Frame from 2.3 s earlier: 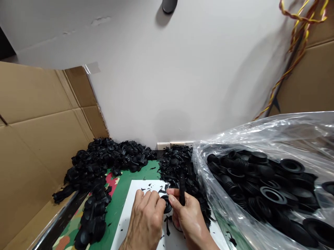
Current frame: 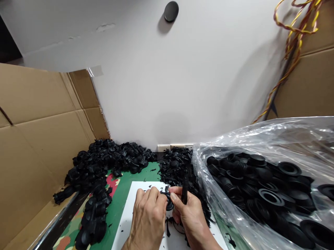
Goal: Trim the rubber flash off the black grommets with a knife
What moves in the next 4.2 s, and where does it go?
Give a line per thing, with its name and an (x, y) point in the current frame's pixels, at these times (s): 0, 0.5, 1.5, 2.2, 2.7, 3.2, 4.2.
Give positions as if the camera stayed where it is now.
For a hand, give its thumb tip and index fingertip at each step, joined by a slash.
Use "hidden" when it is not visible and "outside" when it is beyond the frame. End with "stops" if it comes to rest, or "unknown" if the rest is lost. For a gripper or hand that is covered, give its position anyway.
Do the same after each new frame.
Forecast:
left hand: (161, 198)/(167, 207) (159, 197)/(164, 206) (159, 198)/(159, 202) (160, 199)/(165, 209) (162, 196)/(166, 206) (160, 197)/(165, 207) (156, 190)/(150, 203)

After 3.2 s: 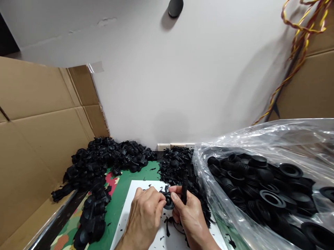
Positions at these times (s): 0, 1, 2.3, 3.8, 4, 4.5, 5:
left hand: (160, 197)/(165, 207) (157, 190)/(150, 202) (161, 198)/(163, 209) (165, 195)/(161, 194) (160, 197)/(167, 203) (161, 199)/(168, 210) (153, 195)/(153, 206)
right hand: (169, 188)/(170, 190) (169, 191)/(169, 192) (168, 190)/(167, 193) (170, 187)/(169, 192) (169, 188)/(169, 192) (169, 193)/(166, 196) (169, 194)/(167, 196)

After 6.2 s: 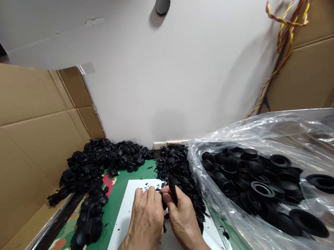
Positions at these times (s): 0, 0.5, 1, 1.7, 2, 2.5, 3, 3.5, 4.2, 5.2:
black ribbed rubber grommet: (164, 202) (164, 198) (162, 199) (163, 198) (161, 199) (158, 202) (156, 202) (157, 204) stops
left hand: (154, 199)/(162, 208) (154, 192)/(153, 203) (147, 195)/(148, 192) (161, 201)/(162, 192) (160, 202)/(159, 195) (158, 213)/(159, 191) (160, 209)/(159, 197) (155, 210)/(160, 194) (160, 210)/(158, 196) (159, 205)/(159, 199)
right hand: (164, 190)/(161, 194) (168, 189)/(163, 189) (166, 191)/(162, 191) (164, 189)/(161, 190) (164, 188)/(165, 189) (159, 193)/(163, 206) (158, 195)/(160, 206) (158, 195)/(160, 206) (158, 195)/(162, 209) (161, 192)/(167, 203)

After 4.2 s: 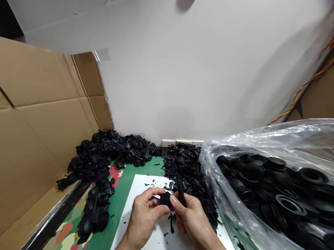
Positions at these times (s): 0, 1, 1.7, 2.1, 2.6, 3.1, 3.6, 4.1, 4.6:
left hand: (169, 208)/(166, 193) (169, 202)/(167, 196) (168, 203)/(167, 198) (168, 200)/(167, 195) (165, 202)/(166, 196) (165, 196)/(163, 200) (165, 196)/(162, 194) (167, 205)/(165, 191) (164, 201)/(163, 192)
right hand: (168, 192)/(171, 206) (171, 189)/(176, 201) (170, 189)/(175, 201) (169, 190)/(175, 202) (168, 190)/(174, 202) (168, 190)/(173, 202) (167, 196)/(169, 203) (168, 192)/(173, 203) (168, 192)/(174, 203)

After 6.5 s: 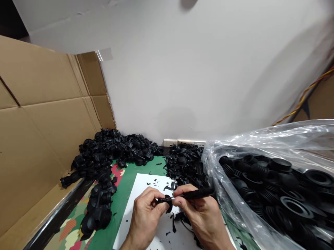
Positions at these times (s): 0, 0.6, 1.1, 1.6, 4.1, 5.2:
black-handled knife: (193, 194) (207, 186) (202, 183) (196, 181) (204, 172) (189, 183)
black ribbed rubber grommet: (165, 203) (168, 203) (156, 179) (174, 188) hidden hidden
left hand: (168, 202)/(169, 203) (169, 205)/(168, 201) (158, 176)/(156, 171) (176, 191)/(174, 182) (186, 153)/(191, 155) (147, 208)/(164, 206)
right hand: (174, 196)/(174, 196) (190, 181)/(189, 184) unknown

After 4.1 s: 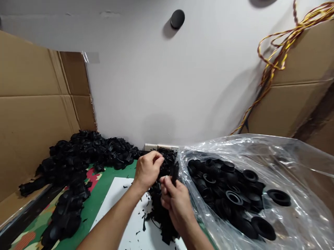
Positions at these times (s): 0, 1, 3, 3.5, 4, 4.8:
black-handled knife: (175, 175) (162, 186) hidden (148, 181) (161, 174) (137, 199)
cluster of black grommets joined by flash: hidden (138, 215) (142, 195) (134, 195) (140, 211) (134, 203)
left hand: (161, 158)/(166, 160) (121, 213)/(138, 209) (148, 195)/(139, 190) (134, 195)/(132, 190) (137, 213)/(132, 206) (134, 200)/(129, 196)
right hand: (164, 174)/(160, 181) (155, 187)/(158, 196) unknown

